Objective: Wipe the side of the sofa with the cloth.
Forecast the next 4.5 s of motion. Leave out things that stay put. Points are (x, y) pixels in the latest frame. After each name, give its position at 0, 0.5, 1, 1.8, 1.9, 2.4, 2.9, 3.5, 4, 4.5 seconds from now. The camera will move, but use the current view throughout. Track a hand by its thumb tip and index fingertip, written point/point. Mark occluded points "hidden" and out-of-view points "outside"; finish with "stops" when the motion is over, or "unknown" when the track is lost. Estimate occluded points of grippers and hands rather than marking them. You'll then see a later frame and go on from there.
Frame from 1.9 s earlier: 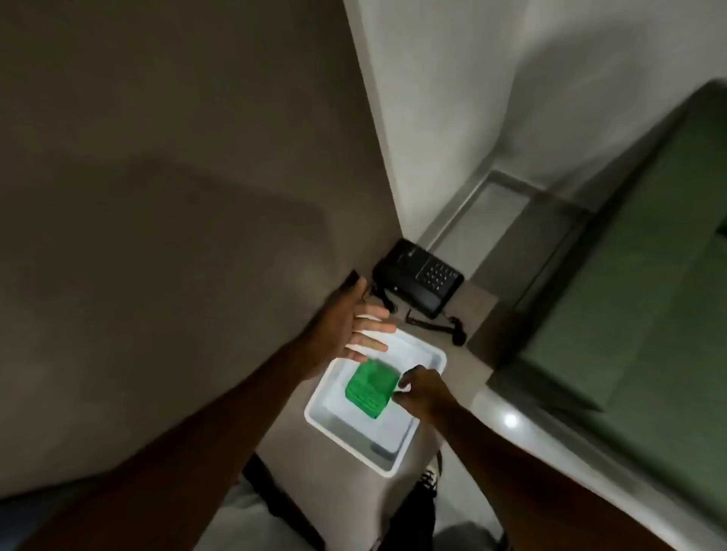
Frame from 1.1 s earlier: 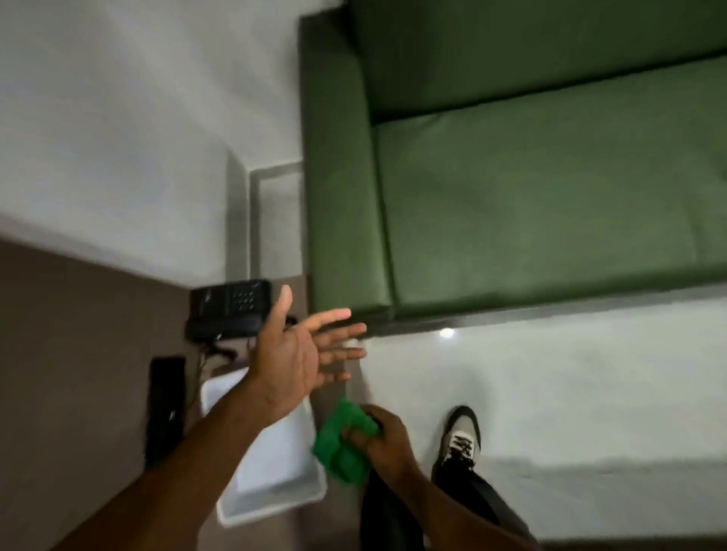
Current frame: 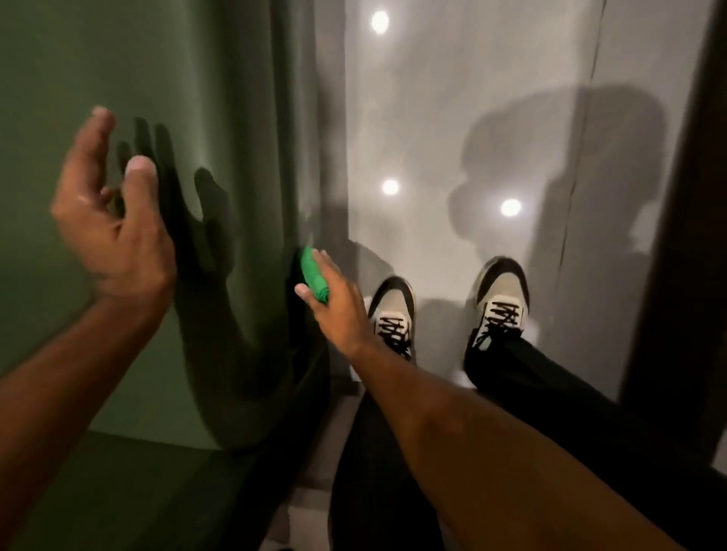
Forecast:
green cloth: (315, 275) (307, 278) (316, 273) (307, 188) (315, 189) (304, 148) (306, 146) (294, 73) (301, 74) (315, 66)
left hand: (129, 153)/(106, 124) (230, 184)/(163, 113) (235, 182)/(162, 106) (233, 161)/(177, 68) (238, 167)/(178, 69) (237, 90)/outside (245, 57)/outside outside outside outside
right hand: (298, 286)/(317, 251) (289, 299)/(317, 254) (303, 287)/(328, 260) (304, 205)/(325, 181) (310, 204)/(329, 184) (298, 165)/(318, 145) (298, 157)/(318, 143) (286, 91)/(306, 68) (291, 85)/(317, 79) (307, 73)/(326, 67)

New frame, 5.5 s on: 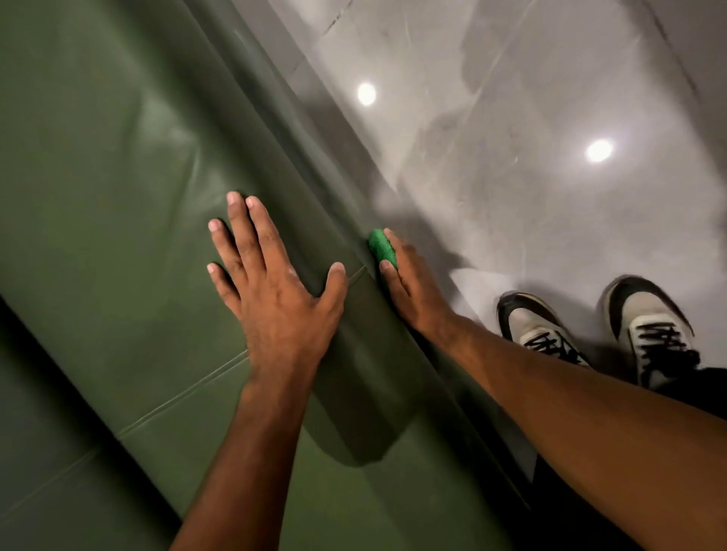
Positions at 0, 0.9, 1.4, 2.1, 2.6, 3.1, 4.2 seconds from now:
green cloth: (382, 248) (394, 238) (356, 187) (345, 183) (336, 163) (326, 144) (291, 83)
left hand: (337, 265)/(246, 198) (274, 166)/(180, 92) (261, 154)/(174, 82) (205, 75)/(127, 0) (179, 43)/outside (156, 3)/outside outside
right hand: (383, 263)/(387, 234) (394, 244)/(397, 226) (356, 194)/(362, 178) (347, 193)/(345, 167) (333, 170)/(336, 151) (322, 154)/(325, 134) (286, 74)/(292, 65)

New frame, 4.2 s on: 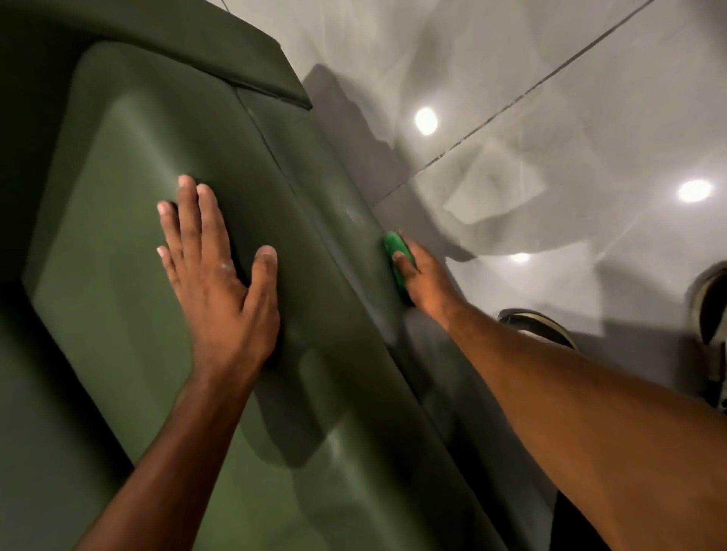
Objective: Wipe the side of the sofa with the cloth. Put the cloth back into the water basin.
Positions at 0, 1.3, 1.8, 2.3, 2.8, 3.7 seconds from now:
green cloth: (398, 256) (355, 206) (323, 133) (423, 301) outside outside
left hand: (263, 247)/(196, 187) (307, 263)/(206, 188) (308, 259)/(207, 181) (300, 268)/(205, 186) outside unknown
right hand: (395, 253)/(399, 232) (358, 220)/(363, 193) (320, 140)/(329, 126) (412, 289)/(409, 266) outside outside

